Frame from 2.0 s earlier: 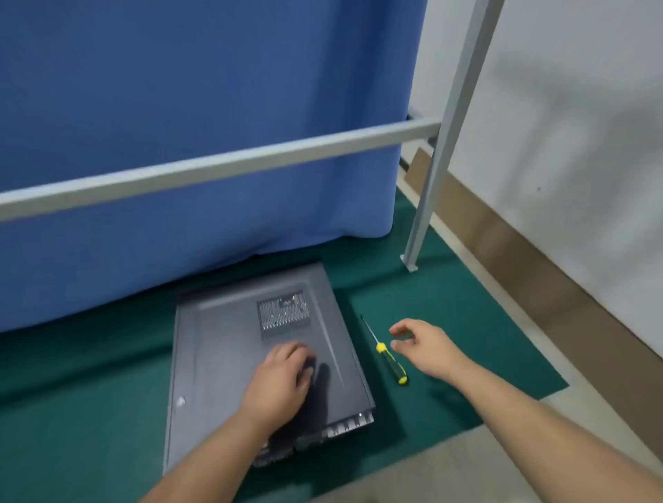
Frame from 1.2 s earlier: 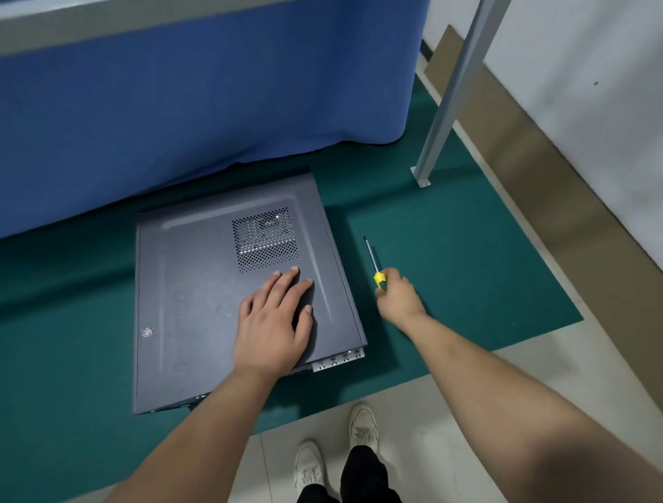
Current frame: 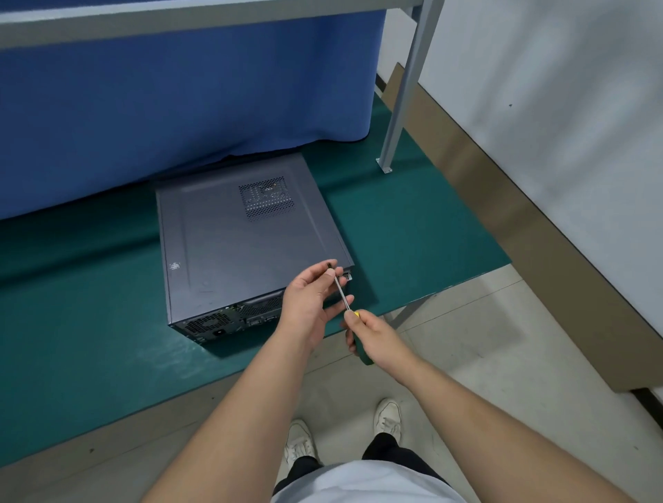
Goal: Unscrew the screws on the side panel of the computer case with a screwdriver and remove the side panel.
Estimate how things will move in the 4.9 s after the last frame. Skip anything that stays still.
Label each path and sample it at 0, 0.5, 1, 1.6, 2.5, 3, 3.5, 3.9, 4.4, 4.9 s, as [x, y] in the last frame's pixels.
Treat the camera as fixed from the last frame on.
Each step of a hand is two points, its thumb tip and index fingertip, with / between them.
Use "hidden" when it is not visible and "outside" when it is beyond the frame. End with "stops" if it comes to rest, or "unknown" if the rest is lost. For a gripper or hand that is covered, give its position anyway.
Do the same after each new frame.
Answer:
yellow and green screwdriver: [354, 315] [367, 333] [367, 325] stops
left hand: [332, 276]/[335, 267] [345, 291]/[345, 284] [347, 286]/[346, 280] [347, 283]/[346, 282] [362, 297]/[356, 295] [356, 303]/[361, 301] [363, 302]/[363, 306] [349, 287]/[353, 286] [347, 273]/[346, 277] [343, 272]/[346, 277]
right hand: [346, 313]/[345, 331] [367, 333]/[359, 337] [368, 325]/[361, 326] [358, 324]/[368, 327] [363, 326]/[360, 337] [374, 322]/[357, 340] [369, 322]/[359, 337] [362, 328]/[365, 336] [358, 332]/[359, 336] [363, 329]/[360, 338]

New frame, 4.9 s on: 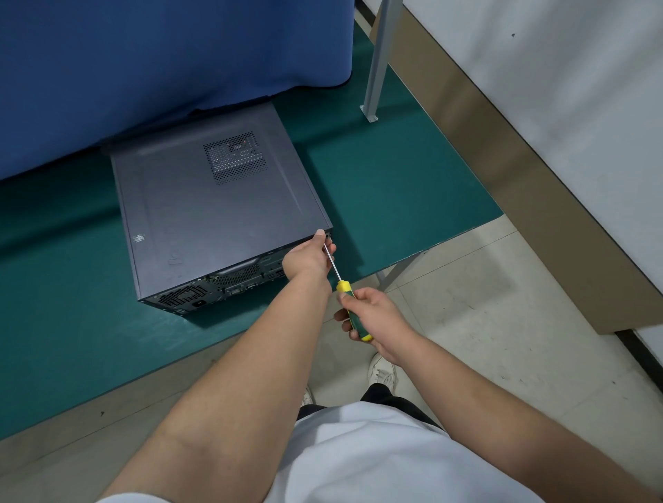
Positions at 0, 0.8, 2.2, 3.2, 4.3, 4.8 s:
yellow and green screwdriver: [345, 288] [350, 291] [317, 208] [340, 114] [331, 139] [253, 267]
small silver screw: hidden hidden [301, 235] hidden [340, 120] [340, 120]
left hand: [321, 236]/[324, 241] [322, 240]/[326, 241] [297, 231]/[289, 228] [295, 141]/[295, 147] [289, 156]/[287, 145] [210, 219]/[217, 210]
right hand: [342, 295]/[340, 303] [341, 304]/[351, 303] [302, 224]/[304, 223] [342, 119]/[342, 120] [325, 141]/[324, 148] [246, 272]/[244, 281]

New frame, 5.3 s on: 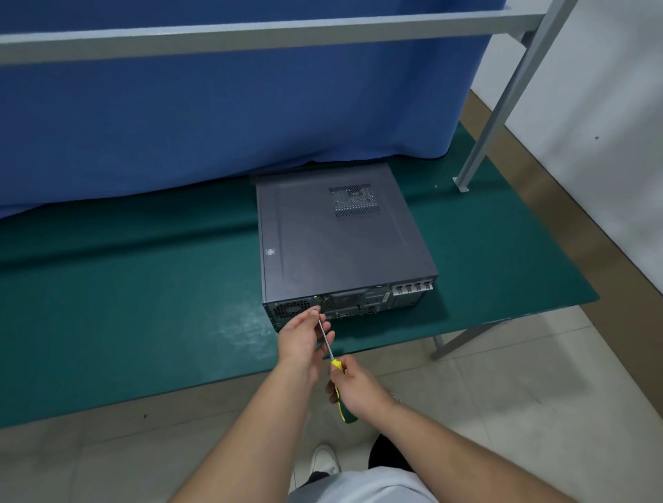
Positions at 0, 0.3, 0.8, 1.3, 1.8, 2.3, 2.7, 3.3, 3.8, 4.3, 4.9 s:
yellow and green screwdriver: [337, 366] [336, 364] [332, 357] [327, 356] [327, 354] [328, 353] [329, 353] [329, 354] [326, 355] [324, 356] [330, 358]
left hand: [317, 316]/[321, 310] [320, 318]/[321, 310] [319, 309]/[319, 305] [316, 307]/[318, 304] [324, 315]/[316, 313] [328, 321]/[320, 322] [321, 322]/[327, 321] [320, 325]/[328, 324] [324, 322]/[329, 326] [320, 297]/[320, 304] [316, 297]/[320, 302]
right hand: [331, 365]/[332, 374] [330, 363]/[327, 371] [327, 355]/[324, 363] [322, 354]/[322, 364] [317, 351]/[328, 364] [310, 359]/[312, 367] [322, 359]/[315, 368] [323, 355]/[311, 371] [319, 354]/[312, 371] [319, 357]/[312, 370] [321, 366]/[326, 369]

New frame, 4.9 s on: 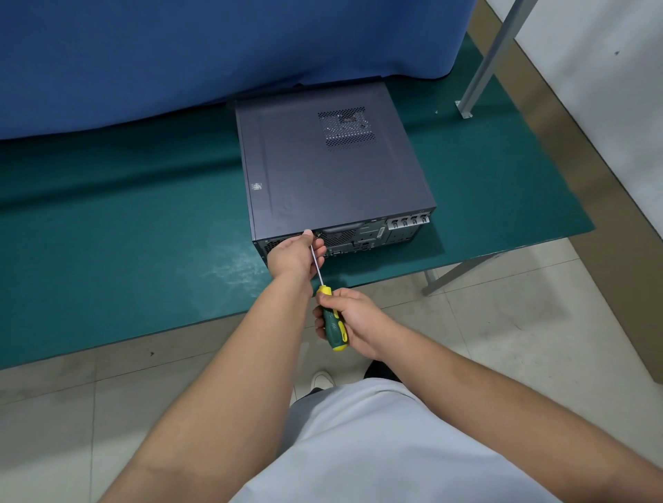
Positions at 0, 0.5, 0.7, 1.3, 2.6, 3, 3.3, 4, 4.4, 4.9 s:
yellow and green screwdriver: [325, 292] [355, 245] [374, 209] [401, 159] [449, 102] [458, 114] [408, 124] [398, 129] [402, 116] hidden
small silver screw: hidden hidden [342, 225] [375, 192] hidden [440, 112] stops
left hand: [309, 233]/[313, 238] [316, 216]/[315, 220] [339, 221]/[334, 223] [378, 186]/[368, 186] [403, 108]/[399, 120] [403, 107]/[400, 120] [402, 107]/[401, 118] [398, 107]/[399, 113] [395, 118]/[395, 107] [349, 217]/[338, 180]
right hand: [316, 300]/[321, 303] [339, 252]/[346, 257] [351, 216]/[354, 221] [379, 183]/[382, 183] [443, 110]/[444, 110] [448, 126]/[452, 127] [400, 132]/[407, 135] [391, 135]/[402, 135] [411, 128]/[414, 125] [359, 197]/[357, 161]

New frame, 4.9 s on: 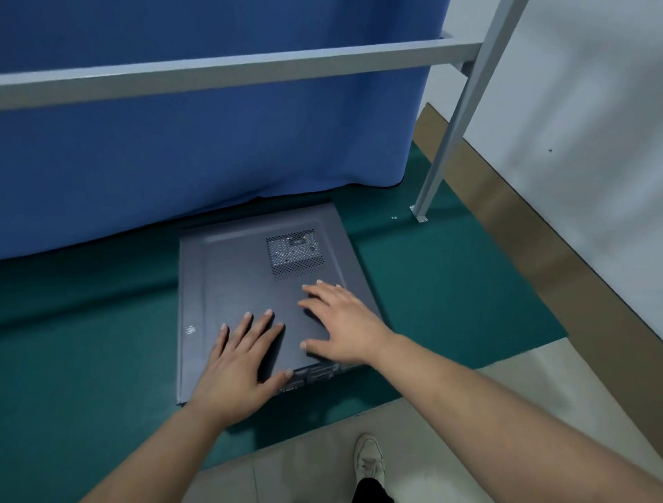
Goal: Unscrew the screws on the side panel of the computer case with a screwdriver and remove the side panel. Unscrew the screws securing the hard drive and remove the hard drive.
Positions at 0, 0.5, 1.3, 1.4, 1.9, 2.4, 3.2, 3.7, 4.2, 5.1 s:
gray vented side panel: [273, 296] [278, 292] [278, 295] [278, 295] [267, 284] [276, 256] [252, 229] [337, 246] [448, 278] [441, 288]
left hand: [289, 369]/[280, 320] [291, 378]/[262, 315] [290, 384]/[265, 320] [288, 383]/[265, 318] [269, 358]/[256, 302] [307, 312]/[301, 276] [237, 215]/[232, 209] [284, 245]/[287, 239] [394, 272]/[393, 269] [416, 324]/[398, 298]
right hand: [300, 344]/[300, 297] [299, 379]/[284, 310] [302, 377]/[284, 315] [302, 378]/[282, 315] [335, 298]/[356, 267] [350, 273]/[335, 246] [197, 280]/[190, 248] [449, 303]/[447, 314] [547, 306]/[548, 339] [509, 328]/[514, 325]

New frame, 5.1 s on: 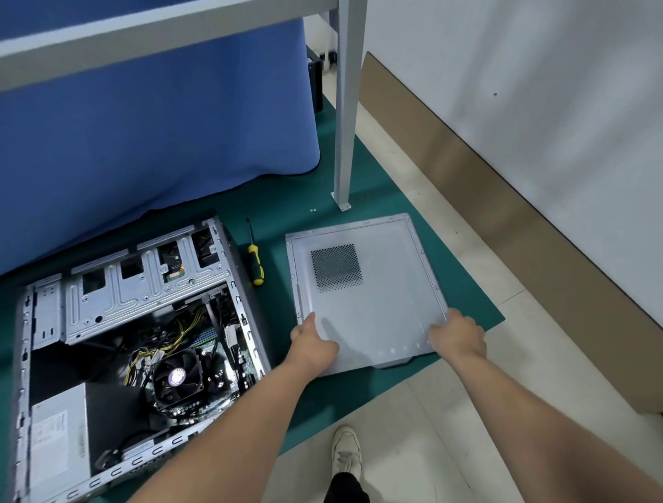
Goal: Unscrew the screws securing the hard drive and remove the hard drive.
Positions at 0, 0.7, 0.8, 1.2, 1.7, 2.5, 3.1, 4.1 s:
desktop computer case: [143, 358] [143, 358] [143, 358] [143, 358] [154, 353] [147, 363] [144, 375] [149, 374]
left hand: [331, 345]/[315, 313] [319, 396]/[334, 349] [321, 393]/[334, 349] [297, 351]/[311, 329] [103, 394]/[107, 385] [106, 393]/[103, 397] [108, 383]/[98, 402] [166, 281]/[160, 251]
right hand: [438, 329]/[446, 321] [379, 357]/[382, 328] [376, 357]/[382, 328] [370, 355]/[377, 329] [244, 332]/[255, 305] [252, 340]/[247, 323] [240, 343]/[252, 333] [276, 277]/[263, 263]

